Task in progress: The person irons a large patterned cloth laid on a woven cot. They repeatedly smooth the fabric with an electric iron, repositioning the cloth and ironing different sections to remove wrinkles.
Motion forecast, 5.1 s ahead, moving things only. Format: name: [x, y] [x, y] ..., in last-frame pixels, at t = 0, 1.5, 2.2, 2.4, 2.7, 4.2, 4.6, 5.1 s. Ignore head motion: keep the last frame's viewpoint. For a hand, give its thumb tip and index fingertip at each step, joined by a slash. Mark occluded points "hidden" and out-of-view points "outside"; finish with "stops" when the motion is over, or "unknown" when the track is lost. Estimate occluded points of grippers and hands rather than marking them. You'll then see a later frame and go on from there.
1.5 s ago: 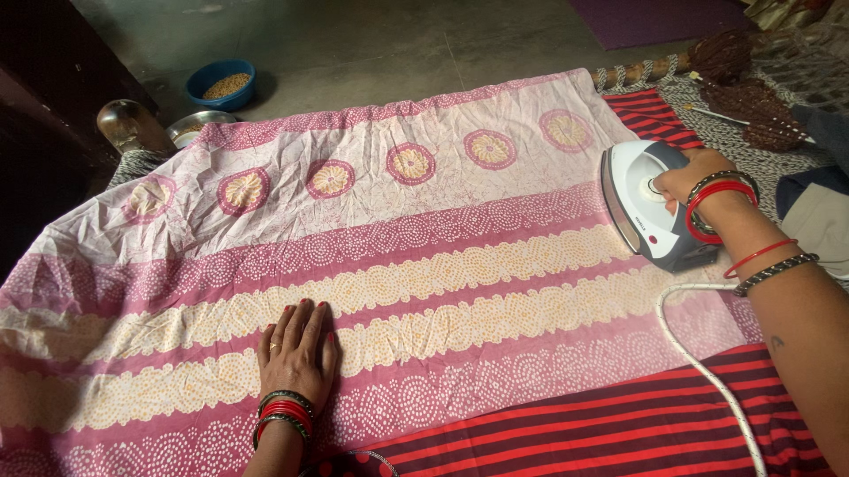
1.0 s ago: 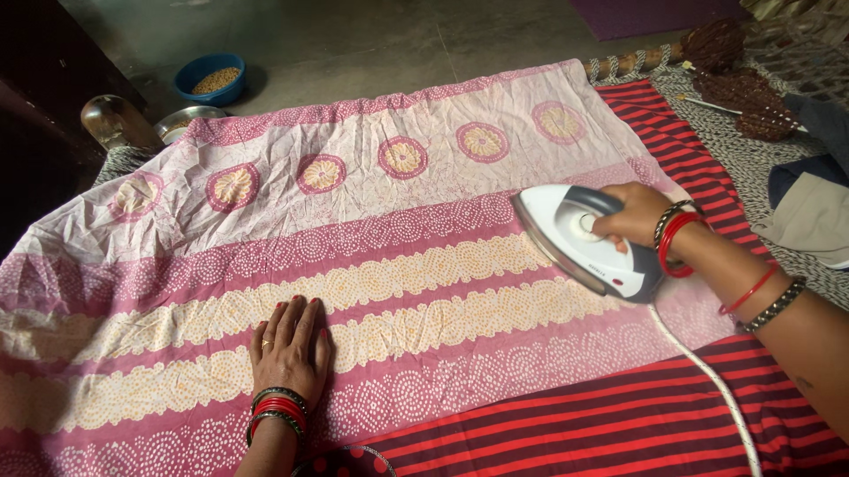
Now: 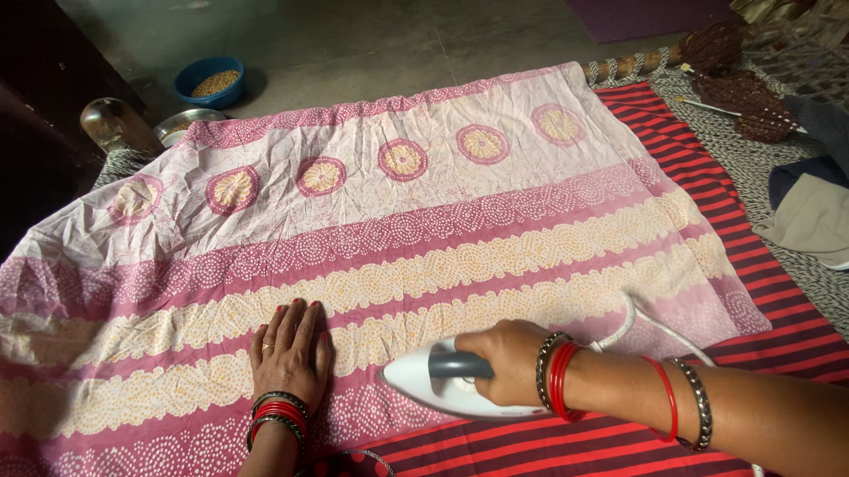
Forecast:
white and grey electric iron: [458, 379] [510, 224] [393, 394] [393, 396] [440, 295] [645, 354] outside outside
left hand: [322, 338]/[313, 302] [322, 339]/[310, 302] [317, 340]/[303, 300] [316, 341]/[303, 299] [318, 340]/[305, 302] [433, 351]/[421, 317] [443, 344]/[428, 315] [443, 350]/[431, 322]
right hand: [480, 382]/[456, 357] [510, 203]/[512, 199] [424, 389]/[415, 374] [428, 384]/[413, 372] [458, 280]/[447, 258] [585, 299]/[593, 275] outside outside

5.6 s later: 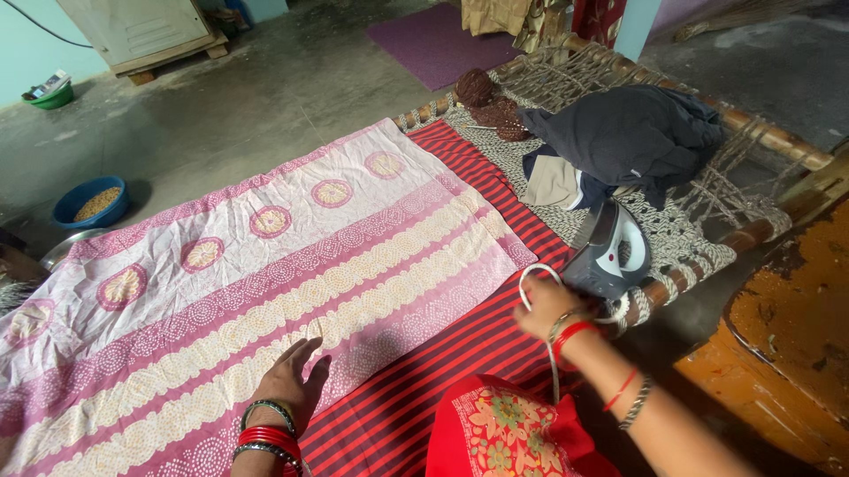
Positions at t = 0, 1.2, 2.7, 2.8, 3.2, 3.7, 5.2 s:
pink and white patterned cloth: [252, 307] [242, 307] [221, 255] [204, 325] [275, 340] [290, 340] [283, 302]
left hand: [326, 357]/[317, 340] [282, 422]/[278, 376] outside outside outside outside [301, 293]/[287, 263]
right hand: [524, 309]/[528, 291] [498, 216]/[486, 209] unknown

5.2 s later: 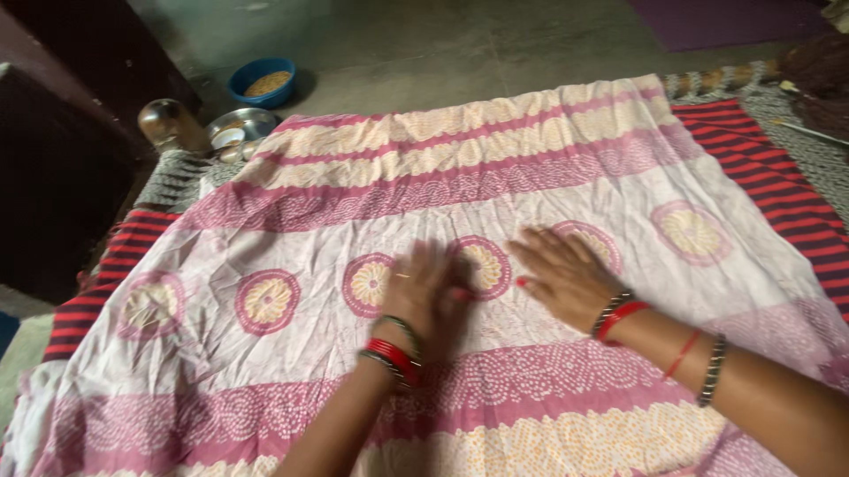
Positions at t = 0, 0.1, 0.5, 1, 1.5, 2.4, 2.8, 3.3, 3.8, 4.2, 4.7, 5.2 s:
left hand: [451, 297]/[446, 252] [484, 306]/[479, 261] [381, 279]/[366, 248] [371, 291]/[350, 259] [366, 288]/[350, 259] [368, 289]/[351, 260] [472, 269]/[461, 236] [339, 231]/[325, 207] [307, 299]/[282, 267] [389, 438]/[371, 383] [376, 430]/[354, 387] [420, 437]/[406, 378]
right hand: [529, 282]/[522, 242] [530, 284]/[520, 244] [712, 232]/[726, 201] [679, 258]/[681, 223] [744, 251]/[783, 246] [618, 281]/[620, 244] [490, 269]/[476, 238] [597, 185]/[599, 157] [701, 215]/[724, 181] [631, 366]/[631, 315] outside outside

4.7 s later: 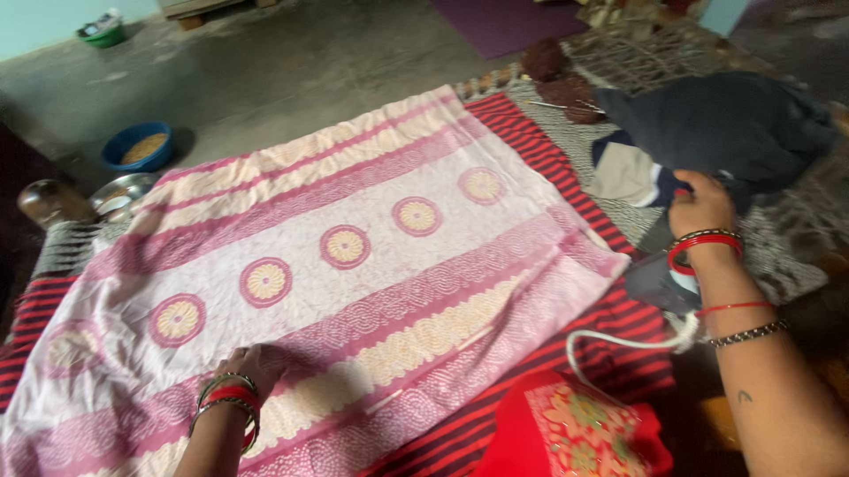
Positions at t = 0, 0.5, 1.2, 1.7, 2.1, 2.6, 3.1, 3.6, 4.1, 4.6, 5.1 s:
white and grey electric iron: [663, 265] [682, 254] [350, 213] [335, 279] [268, 291] [210, 297] [244, 341] [229, 313] [216, 242] [290, 191] [323, 209]
left hand: [288, 369]/[268, 348] [320, 358]/[303, 324] [250, 361]/[207, 334] [174, 387]/[133, 357] [172, 397]/[114, 357] [165, 395]/[95, 366] [145, 400]/[61, 390] [163, 386]/[97, 368] [196, 360]/[180, 337] [193, 361]/[174, 339] [192, 366]/[174, 343]
right hand: [683, 198]/[684, 178] [708, 242]/[734, 228] [376, 197]/[344, 175] [339, 272]/[346, 256] [278, 279]/[282, 266] [213, 286]/[218, 271] [252, 337]/[250, 333] [238, 303]/[233, 293] [222, 226]/[226, 211] [297, 172]/[303, 154] [334, 194]/[342, 186]

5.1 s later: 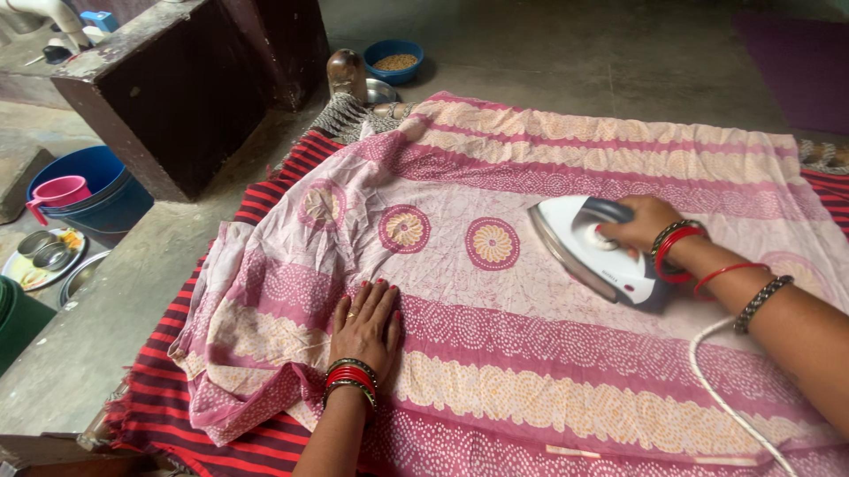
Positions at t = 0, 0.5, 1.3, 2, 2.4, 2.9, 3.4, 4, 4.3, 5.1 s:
white and grey electric iron: [597, 249] [551, 365] [508, 247] [481, 381] [582, 311] [804, 295] [703, 329] [703, 291] [825, 306] [841, 330]
left hand: [395, 316]/[391, 285] [396, 315]/[393, 285] [396, 315]/[393, 284] [380, 323]/[386, 282] [472, 316]/[465, 276] [479, 315]/[474, 279] [475, 317]/[474, 282] stops
right hand: [601, 233]/[609, 228] [559, 363]/[554, 348] [510, 234]/[516, 221] [493, 382]/[495, 372] [582, 294]/[585, 274] [820, 274]/[845, 269] [702, 308]/[711, 308] [698, 254]/[702, 256] [838, 268]/[843, 271] outside

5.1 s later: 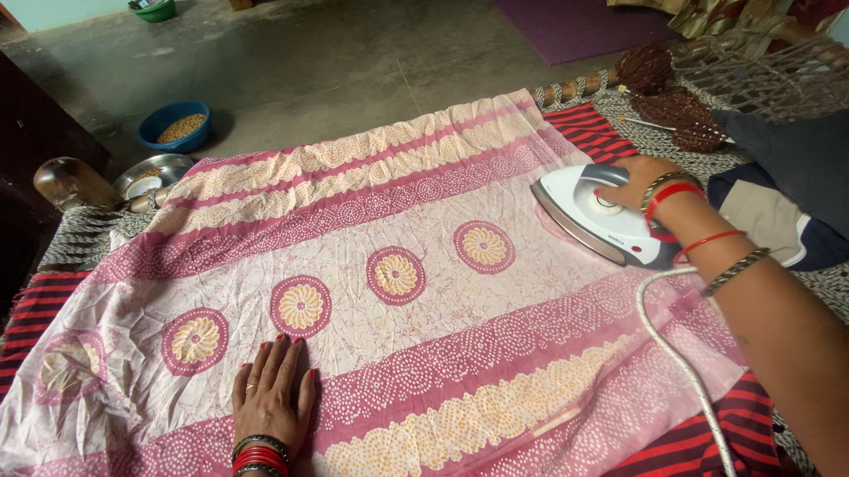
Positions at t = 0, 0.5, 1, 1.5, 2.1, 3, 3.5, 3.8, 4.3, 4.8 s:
white and grey electric iron: [601, 216] [539, 261] [463, 352] [446, 242] [462, 211] [606, 170] [592, 200] [536, 216] [414, 281] [331, 256]
right hand: [596, 198]/[613, 173] [540, 251]/[551, 238] [473, 343]/[473, 320] [444, 226]/[457, 208] [470, 194]/[471, 163] [614, 151]/[634, 133] [594, 186]/[610, 153] [537, 204]/[548, 168] [428, 270]/[409, 242] [337, 233]/[318, 209]

